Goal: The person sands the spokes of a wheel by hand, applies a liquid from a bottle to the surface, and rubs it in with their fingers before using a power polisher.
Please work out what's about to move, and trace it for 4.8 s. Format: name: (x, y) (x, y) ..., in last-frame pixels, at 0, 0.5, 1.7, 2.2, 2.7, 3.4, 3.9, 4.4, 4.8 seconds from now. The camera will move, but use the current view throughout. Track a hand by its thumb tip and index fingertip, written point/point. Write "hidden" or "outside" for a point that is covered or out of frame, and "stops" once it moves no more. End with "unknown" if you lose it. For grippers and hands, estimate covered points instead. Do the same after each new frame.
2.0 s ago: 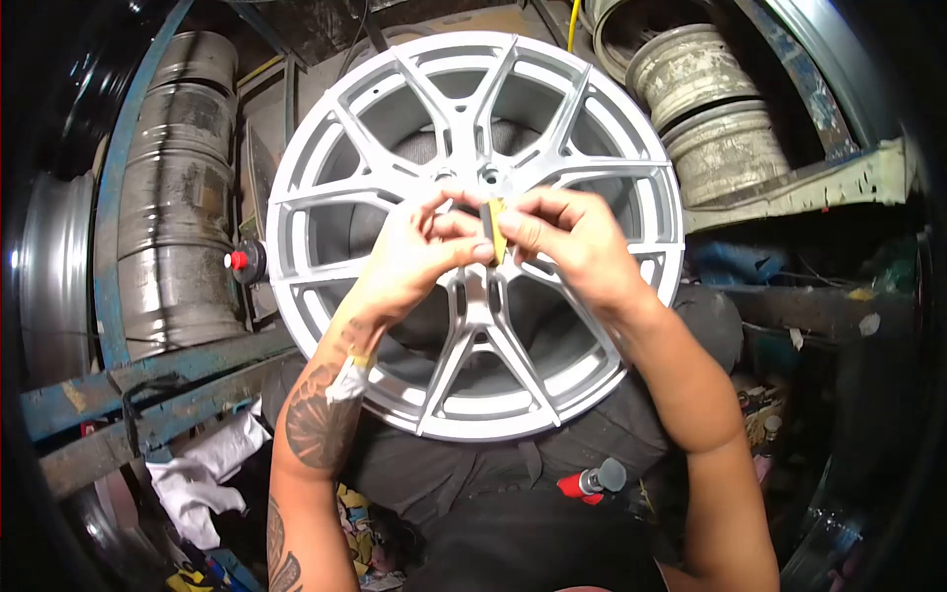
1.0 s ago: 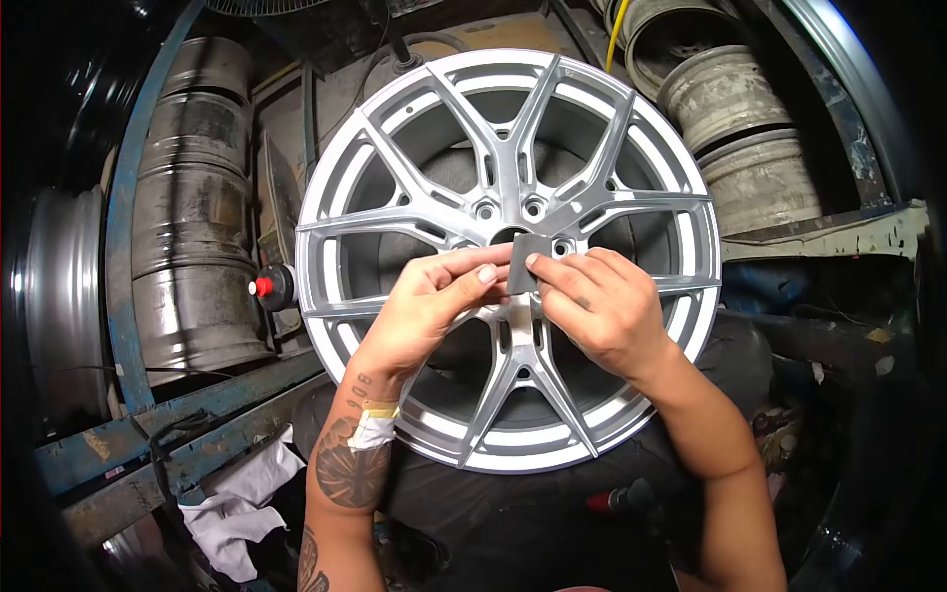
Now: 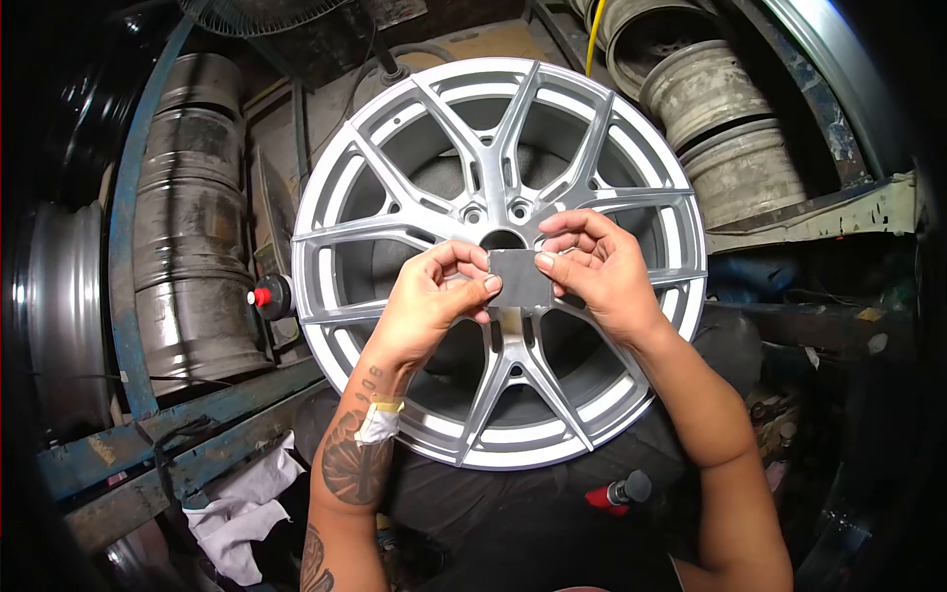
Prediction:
small grey sandpaper piece with yellow backing: (519, 278) (512, 292) (515, 299) (509, 305) (510, 300) (502, 299) (495, 283) (504, 288) (509, 297)
left hand: (495, 283)/(490, 267) (488, 281)/(496, 262) (506, 291)/(503, 285) (500, 304)/(490, 286) (505, 295)/(493, 252) (492, 282)/(480, 272) (489, 281)/(471, 237) (497, 291)/(469, 224) (500, 296)/(473, 228)
right hand: (541, 261)/(542, 230) (541, 296)/(522, 271) (522, 280)/(515, 275) (516, 293)/(507, 290) (517, 289)/(507, 279) (515, 292)/(505, 275) (510, 308)/(507, 288) (510, 313)/(512, 281) (517, 313)/(521, 285)

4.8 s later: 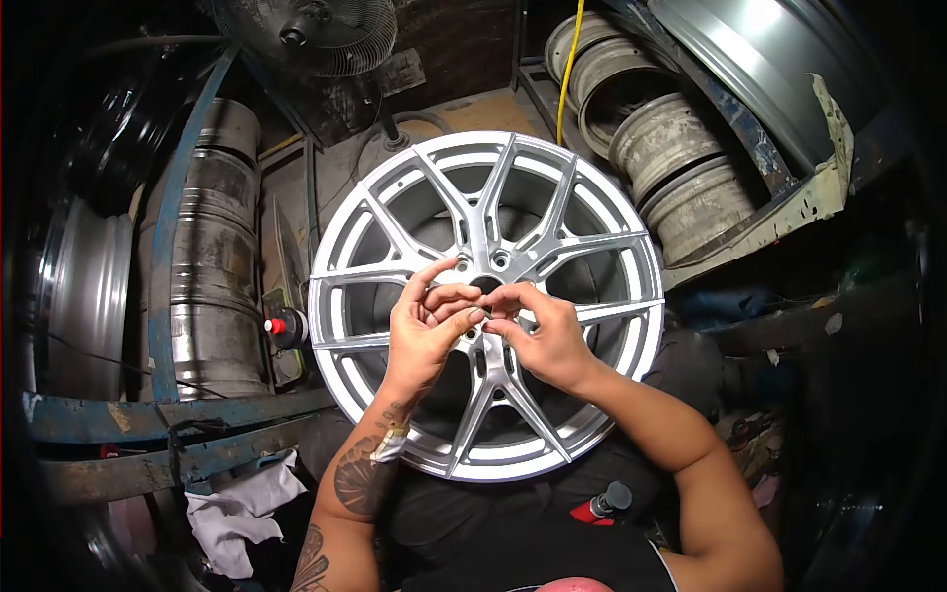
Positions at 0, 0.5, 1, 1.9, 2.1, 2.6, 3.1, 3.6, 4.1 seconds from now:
small grey sandpaper piece with yellow backing: (485, 312) (488, 318) (493, 317) (485, 320) (482, 319) (480, 339) (426, 379) (398, 389) (400, 387)
left hand: (478, 310)/(459, 262) (483, 321)/(469, 293) (486, 316)/(476, 298) (480, 318)/(461, 293) (478, 321)/(464, 291) (473, 338)/(478, 302) (250, 259)/(257, 239) (236, 272)/(246, 243) (243, 277)/(247, 242)
right hand: (492, 325)/(494, 303) (496, 319)/(494, 313) (500, 313)/(501, 310) (488, 325)/(485, 318) (487, 320)/(481, 318) (486, 337)/(478, 338) (440, 384)/(434, 374) (410, 398)/(400, 390) (413, 398)/(403, 389)

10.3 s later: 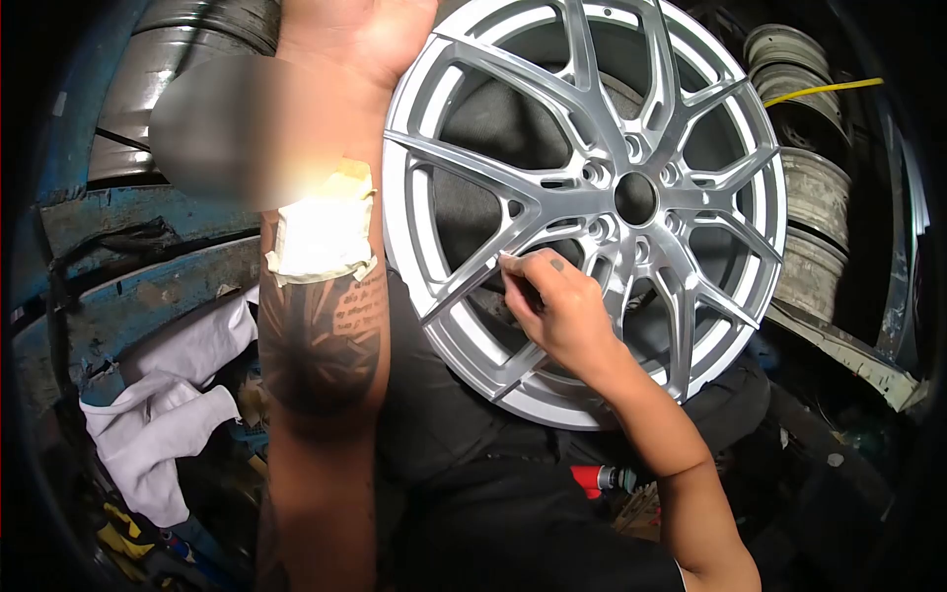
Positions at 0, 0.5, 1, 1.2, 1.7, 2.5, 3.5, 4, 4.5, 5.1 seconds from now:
small grey sandpaper piece with yellow backing: (502, 256) (503, 262) (500, 261) (499, 260) (504, 254) (500, 254) hidden hidden hidden (725, 288)

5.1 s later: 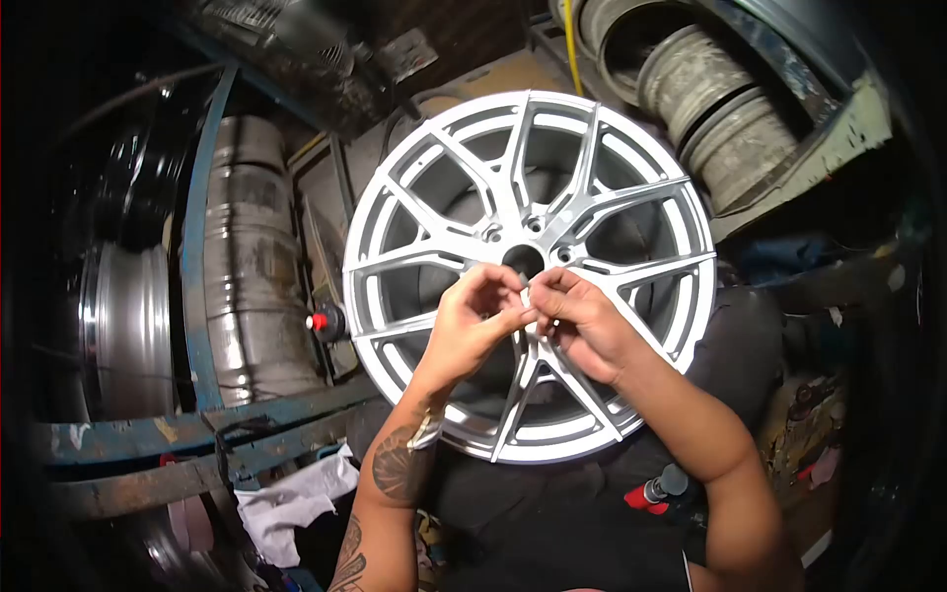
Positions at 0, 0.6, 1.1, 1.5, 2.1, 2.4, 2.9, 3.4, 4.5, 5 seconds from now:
small grey sandpaper piece with yellow backing: (527, 296) (522, 299) (520, 296) (515, 350) (499, 310) (495, 298) (484, 302) (430, 376) (437, 374) (431, 381)
left hand: (531, 309)/(515, 292) (513, 307)/(516, 296) (510, 302)/(512, 293) (504, 352)/(509, 337) (483, 319)/(483, 306) (481, 310)/(479, 290) (461, 306)/(465, 297) (310, 256)/(310, 241) (334, 267)/(336, 251) (343, 260)/(347, 247)
right hand: (540, 289)/(533, 286) (532, 298)/(523, 304) (525, 302)/(521, 298) (512, 355)/(501, 344) (511, 315)/(507, 305) (507, 301)/(507, 292) (493, 312)/(486, 294) (460, 382)/(427, 373) stops

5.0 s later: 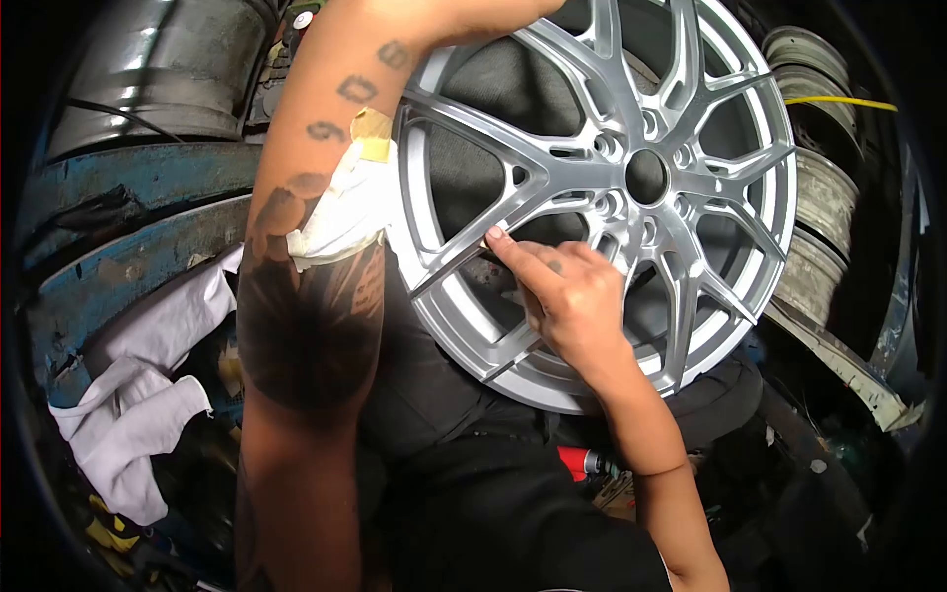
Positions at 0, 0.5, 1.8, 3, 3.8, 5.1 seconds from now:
small grey sandpaper piece with yellow backing: (487, 243) (490, 249) (510, 260) (765, 243) (760, 122) (722, 269)
left hand: outside (640, 2)/outside (643, 43)/(642, 25) (753, 250)/(753, 217) (768, 133)/(760, 113) (739, 252)/(728, 250)
right hand: (534, 275)/(502, 239) (528, 276)/(501, 242) (545, 281)/(525, 246) (774, 257)/(770, 262) outside (718, 261)/(719, 254)

